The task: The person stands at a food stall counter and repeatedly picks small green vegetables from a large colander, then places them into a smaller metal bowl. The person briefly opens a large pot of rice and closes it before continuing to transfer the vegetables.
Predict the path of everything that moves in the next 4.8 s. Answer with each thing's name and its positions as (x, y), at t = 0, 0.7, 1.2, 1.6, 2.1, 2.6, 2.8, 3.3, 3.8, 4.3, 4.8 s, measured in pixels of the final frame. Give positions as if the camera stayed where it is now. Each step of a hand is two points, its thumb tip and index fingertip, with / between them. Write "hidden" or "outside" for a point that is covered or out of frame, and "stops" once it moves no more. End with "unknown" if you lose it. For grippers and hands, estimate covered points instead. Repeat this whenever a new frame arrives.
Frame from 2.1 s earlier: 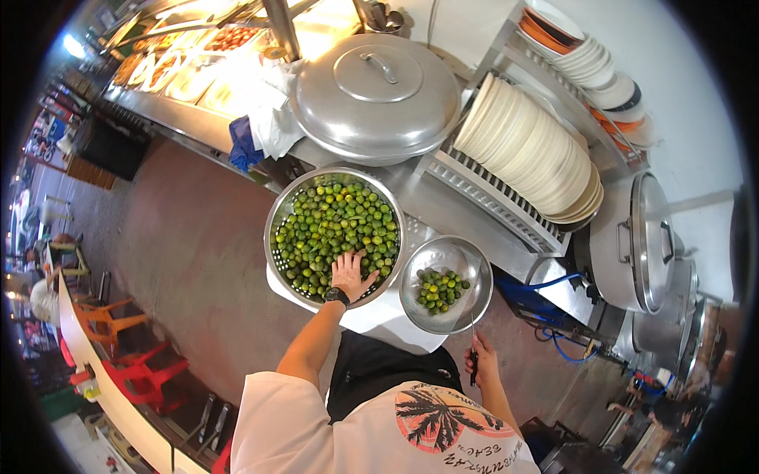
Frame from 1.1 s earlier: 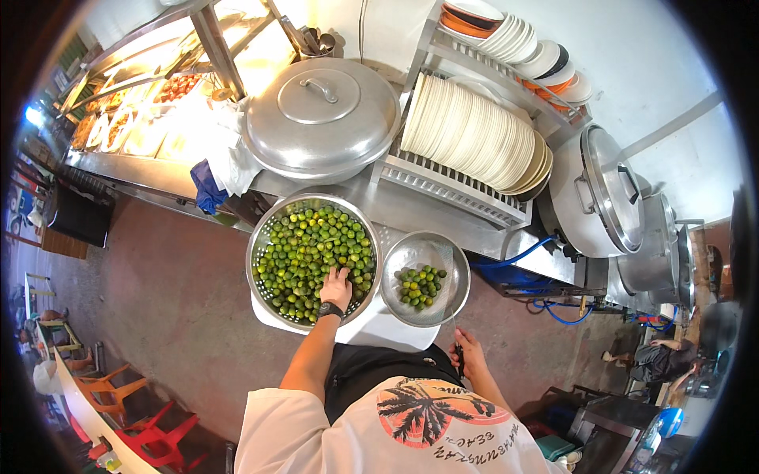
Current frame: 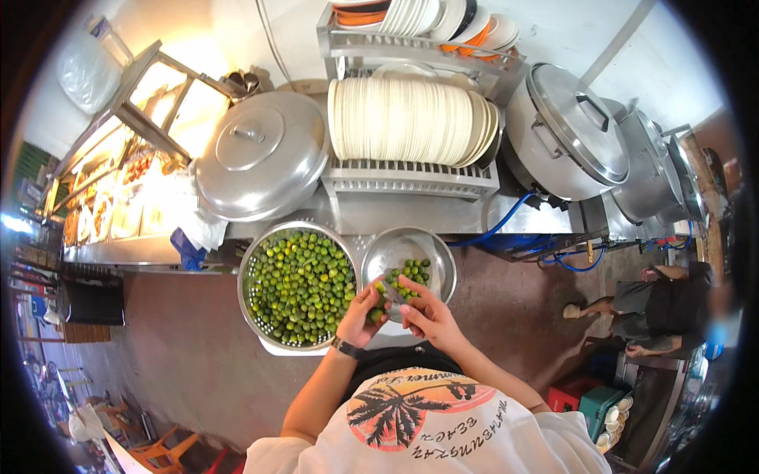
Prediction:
small black-handled knife: (401, 303) (415, 311) (419, 315) (430, 305) (427, 300) (419, 310) (415, 308) (420, 310) (422, 303) (426, 304) (417, 326)
handful of small green limes: (379, 302) (392, 310) (387, 317) (375, 308) (393, 304) (399, 306) (393, 301) (386, 300) (378, 304) (386, 306) (388, 317)
left hand: (370, 289)/(381, 280) (403, 301)/(403, 293) (399, 301)/(404, 297) (371, 291)/(385, 290) (386, 289)/(401, 288) (406, 297)/(414, 288) (404, 294)/(409, 285) (400, 296)/(404, 290) (374, 284)/(389, 284) (401, 310)/(402, 293) (408, 330)/(411, 304)
right hand: (406, 310)/(403, 283) (420, 319)/(414, 292) (423, 319)/(413, 296) (428, 289)/(421, 284) (430, 302)/(432, 273) (423, 318)/(424, 291) (420, 317)/(419, 290) (424, 319)/(415, 292) (423, 288)/(416, 289) (429, 302)/(422, 284) (422, 335)/(416, 307)

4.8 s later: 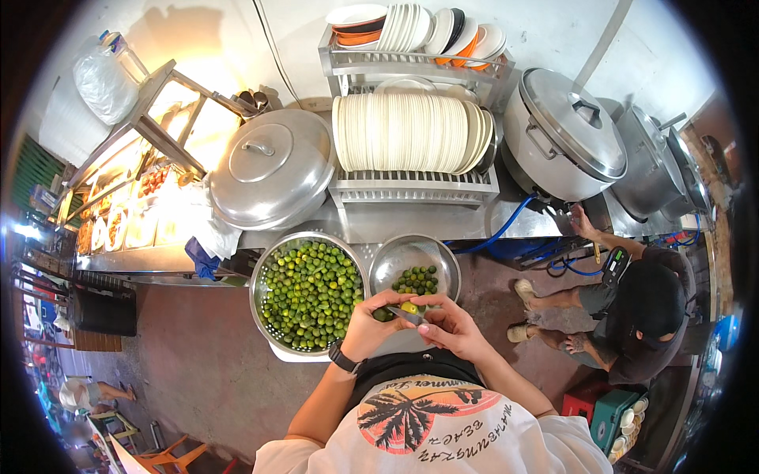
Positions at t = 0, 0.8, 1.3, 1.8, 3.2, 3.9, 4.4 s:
small black-handled knife: (417, 320) (419, 315) (436, 313) (428, 312) (418, 317) (433, 311) (415, 327)
left hand: (410, 325)/(412, 300) (414, 325)/(413, 304) (376, 305)/(396, 294) (394, 303)/(409, 297) (404, 309)/(410, 299) (389, 301)/(408, 299) (406, 317)/(409, 296)
right hand: (423, 328)/(416, 301) (427, 326)/(419, 308) (434, 294)/(429, 296) (433, 316)/(432, 284) (423, 328)/(418, 301) (432, 291)/(428, 289) (419, 336)/(416, 303)

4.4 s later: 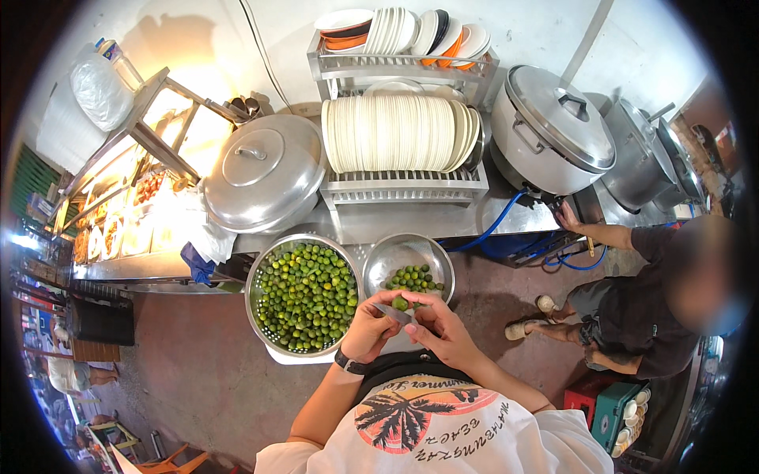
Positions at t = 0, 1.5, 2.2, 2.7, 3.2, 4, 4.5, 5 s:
small black-handled knife: (407, 320) (428, 308) (427, 310) (413, 336) (410, 338) (428, 307) (406, 316) (398, 320)
handful of small green limes: (395, 307) (371, 329) (397, 307) (401, 318) (398, 324) (381, 304) (388, 300) (393, 306)
left hand: (398, 312)/(400, 291) (377, 306)/(387, 299) (398, 310)/(400, 294) (403, 329)/(406, 306) (396, 335)/(402, 317) (371, 302)/(384, 291) (384, 312)/(387, 289) (386, 317)/(389, 295)
right hand: (411, 329)/(407, 297) (425, 292)/(421, 290) (432, 311)/(426, 281) (420, 339)/(409, 309) (419, 343)/(405, 317) (422, 291)/(423, 285) (410, 325)/(407, 282) (400, 329)/(396, 299)

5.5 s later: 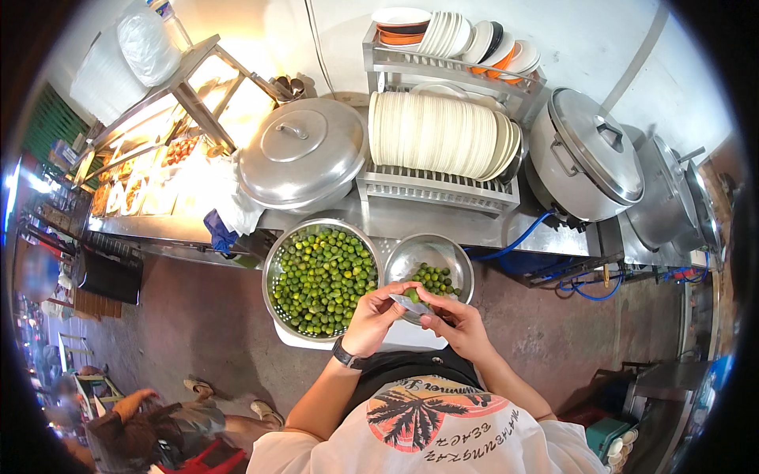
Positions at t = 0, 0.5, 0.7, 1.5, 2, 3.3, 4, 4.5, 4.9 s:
small black-handled knife: (421, 310) (431, 304) (439, 303) hidden hidden hidden (437, 302) (403, 288) (408, 293)
handful of small green limes: hidden hidden hidden hidden hidden hidden (334, 290) (373, 286) (393, 290)
left hand: (405, 303)/(413, 286) (412, 299)/(411, 285) (381, 305)/(371, 294) (371, 304)/(348, 294) (372, 305)/(348, 294) (355, 300)/(354, 281) (320, 274)/(330, 274) (364, 265)/(374, 267) (394, 283)/(398, 268)
right hand: (424, 322)/(420, 293) (430, 292)/(425, 283) (440, 291)/(437, 295) (443, 293)/(441, 300) (431, 287)/(430, 293) (436, 291)/(434, 292) (434, 288)/(430, 281) (407, 296)/(405, 264) (413, 304)/(412, 271)

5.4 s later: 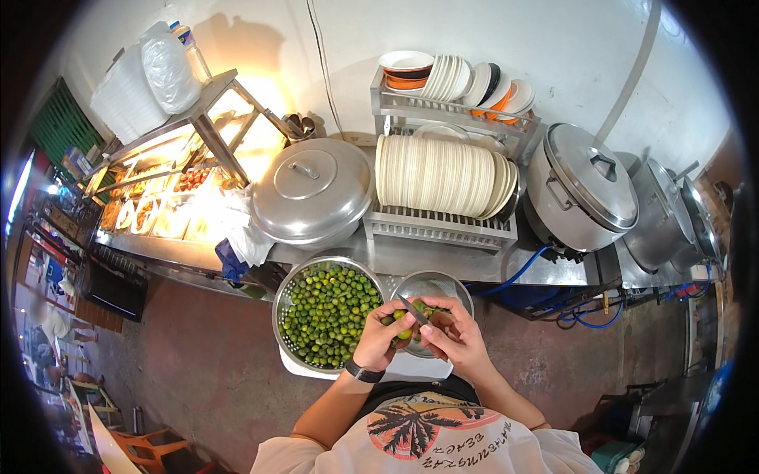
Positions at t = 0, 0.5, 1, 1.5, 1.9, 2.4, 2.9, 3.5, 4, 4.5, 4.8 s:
small black-handled knife: (423, 321) (423, 323) (427, 320) (441, 330) (425, 314) (410, 326) (417, 328) (438, 325) (412, 318) stops
handful of small green limes: (401, 326) (400, 328) (405, 325) (389, 325) (400, 325) (398, 334) (396, 336) (386, 329) (394, 328) stops
left hand: (411, 313)/(415, 303) (407, 312)/(416, 306) (411, 313)/(413, 303) (384, 306)/(399, 302) (392, 299)/(412, 297) (402, 318)/(411, 309) (401, 319)/(410, 314) (384, 309)/(396, 303) (387, 303)/(402, 297) (400, 311)/(408, 307) (398, 311)/(406, 312)
right hand: (427, 329)/(426, 302) (430, 334)/(424, 306) (429, 319)/(424, 302) (441, 318)/(438, 313) (427, 321)/(431, 292) (412, 333)/(413, 306) (419, 337)/(414, 309) (436, 311)/(430, 308) (417, 322)/(420, 291) (411, 325)/(413, 298) (412, 328)/(411, 300)

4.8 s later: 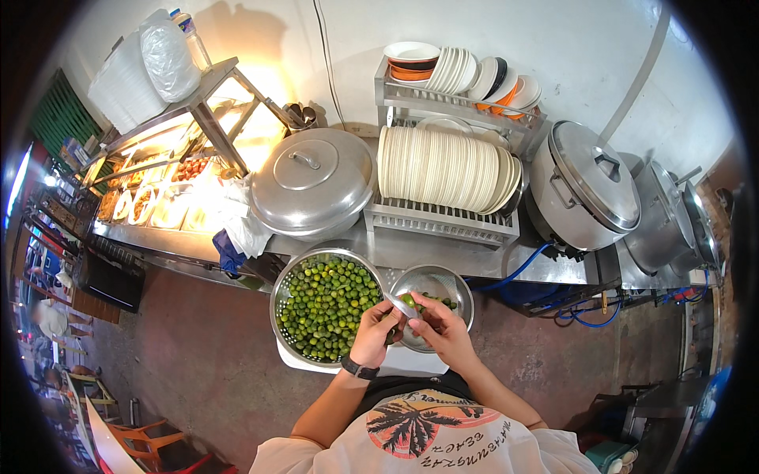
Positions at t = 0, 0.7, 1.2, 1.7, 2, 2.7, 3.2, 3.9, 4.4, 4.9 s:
small black-handled knife: (412, 314) (445, 326) (423, 321) (415, 330) (418, 332) (435, 319) (435, 314) (415, 339) (422, 332) (448, 335)
left hand: (400, 306)/(407, 307) (388, 309)/(407, 310) (414, 319)/(418, 293) (410, 329)/(414, 311) (408, 329)/(411, 313) (392, 313)/(399, 306) (384, 315)/(402, 305) (406, 339)/(405, 318) (409, 329)/(410, 314) (374, 322)/(385, 316)
right hand: (414, 324)/(414, 296) (442, 313)/(437, 313) (429, 327)/(432, 291) (418, 340)/(418, 309) (422, 342)/(417, 312) (436, 307)/(428, 305) (433, 313)/(433, 289) (418, 348)/(412, 316) (423, 338)/(416, 315) (444, 322)/(442, 319)

